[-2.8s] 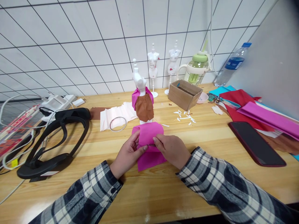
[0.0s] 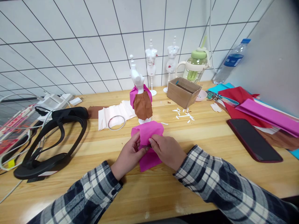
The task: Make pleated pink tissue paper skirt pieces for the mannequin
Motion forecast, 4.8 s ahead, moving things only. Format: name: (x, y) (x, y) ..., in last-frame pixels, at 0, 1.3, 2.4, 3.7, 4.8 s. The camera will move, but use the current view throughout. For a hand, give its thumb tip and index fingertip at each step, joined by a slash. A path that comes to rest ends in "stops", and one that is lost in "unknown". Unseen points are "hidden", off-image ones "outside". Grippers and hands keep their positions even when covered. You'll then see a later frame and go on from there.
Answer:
large pink tissue paper sheet: (149, 151) (148, 152) (147, 153) (138, 146) (142, 139)
small pink tissue paper piece: hidden hidden hidden (201, 105) (207, 104)
black thread snips: hidden (148, 145) (153, 148) (218, 98) (180, 115)
left hand: (152, 147)/(150, 133) (152, 147)/(151, 137) (143, 142)/(142, 139) (133, 136)/(136, 123) (145, 150)/(148, 139)
right hand: (150, 140)/(153, 146) (149, 140)/(152, 146) (152, 159)/(152, 148) (205, 102)/(214, 97) (178, 119)/(177, 110)

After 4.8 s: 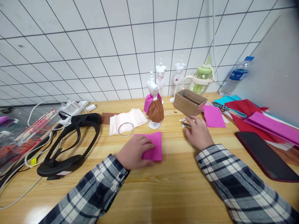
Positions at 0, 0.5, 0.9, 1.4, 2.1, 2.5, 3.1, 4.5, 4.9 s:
large pink tissue paper sheet: (150, 146) (144, 138) (148, 141) (154, 140) (154, 138) (155, 136) stops
left hand: (153, 157)/(155, 147) (154, 157)/(155, 151) (154, 154)/(156, 155) (147, 157)/(148, 148) (139, 150)/(143, 149) (140, 147)/(141, 147) (139, 146)/(136, 146) (144, 144)/(145, 138) (146, 152)/(155, 145)
right hand: (184, 128)/(184, 120) (159, 156)/(152, 144) (160, 150)/(154, 147) (173, 146)/(166, 143) (173, 145)/(171, 145) (172, 144)/(171, 145) (167, 142)/(173, 143) (167, 141)/(174, 143) (168, 141)/(176, 144)

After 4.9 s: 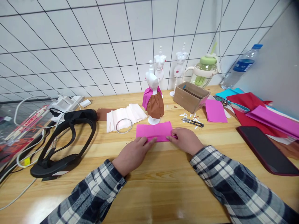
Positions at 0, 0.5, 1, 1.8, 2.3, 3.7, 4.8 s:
large pink tissue paper sheet: (154, 132) (150, 131) (152, 131) (152, 131) (152, 131) (163, 140) (162, 136)
black thread snips: (193, 123) (193, 123) (193, 123) (193, 123) (193, 123) (182, 121) (166, 131)
left hand: (146, 149)/(155, 141) (148, 150)/(157, 139) (156, 155)/(155, 138) (153, 156)/(153, 138) (141, 146)/(137, 134) (156, 155)/(163, 150) (156, 151)/(159, 145)
right hand: (168, 138)/(176, 140) (160, 149)/(157, 133) (166, 146)/(161, 134) (160, 154)/(156, 138) (163, 149)/(158, 137) (187, 121)/(183, 118) (175, 142)/(174, 137)

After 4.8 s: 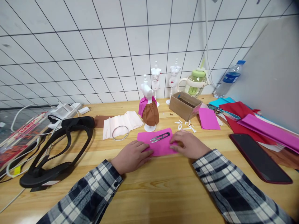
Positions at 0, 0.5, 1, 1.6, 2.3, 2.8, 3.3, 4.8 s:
thin roll of double-sided tape: (121, 133) (121, 133) (120, 133) (122, 129) (145, 144) (146, 146) (147, 149) (140, 150)
left hand: (151, 159)/(154, 152) (129, 156)/(135, 146) (121, 140)/(121, 139) (123, 139)/(124, 138) (148, 155)/(152, 153) (146, 158)/(152, 156) (142, 160)/(150, 158) (145, 161)/(150, 159)
right hand: (170, 149)/(170, 144) (173, 143)/(175, 142) (164, 155)/(159, 154) (158, 154)/(151, 148) (150, 154)/(151, 152) (149, 157)/(153, 156) (156, 153)/(150, 146) (153, 155)/(150, 153)

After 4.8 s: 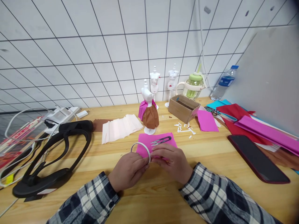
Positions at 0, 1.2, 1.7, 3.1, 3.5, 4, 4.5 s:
thin roll of double-sided tape: (141, 154) (110, 129) (120, 138) stops
white strip of tape: hidden (153, 144) (148, 156) (144, 155) (140, 158) (141, 159) (143, 159)
left hand: (146, 166)/(151, 163) (106, 133)/(111, 138) (130, 152)/(137, 151) (140, 152)/(142, 153) (140, 151)/(140, 154) (140, 155)/(140, 155) (142, 157)/(140, 156)
right hand: (154, 159)/(151, 157) (168, 146)/(166, 149) (162, 152)/(162, 155) (147, 151)/(144, 149) (145, 156)/(143, 154) (146, 157)/(145, 155) (146, 157)/(145, 156)

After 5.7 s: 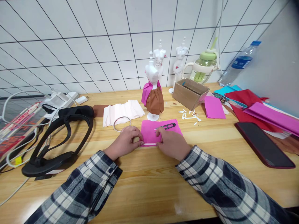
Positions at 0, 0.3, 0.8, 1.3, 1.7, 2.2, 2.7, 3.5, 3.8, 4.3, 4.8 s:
white strip of tape: (150, 144) (151, 144) (153, 145) (156, 146) (165, 145) (163, 144) (163, 145) (157, 145) stops
left hand: (144, 142)/(142, 141) (143, 142)/(142, 141) (143, 141)/(149, 139) (140, 144)/(153, 147) (154, 159)/(159, 141) (158, 167)/(159, 143) (159, 172)/(160, 144) (152, 166)/(155, 143) (151, 165)/(153, 143) (144, 162)/(147, 144) (120, 132)/(121, 130)
right hand: (159, 142)/(157, 137) (159, 142)/(157, 135) (163, 142)/(161, 137) (162, 142)/(161, 137) (162, 141)/(161, 138) (165, 141)/(163, 138) (166, 143)/(169, 136) (169, 146)/(163, 146) (164, 150)/(154, 145) (166, 149)/(155, 145) (166, 143)/(156, 137)

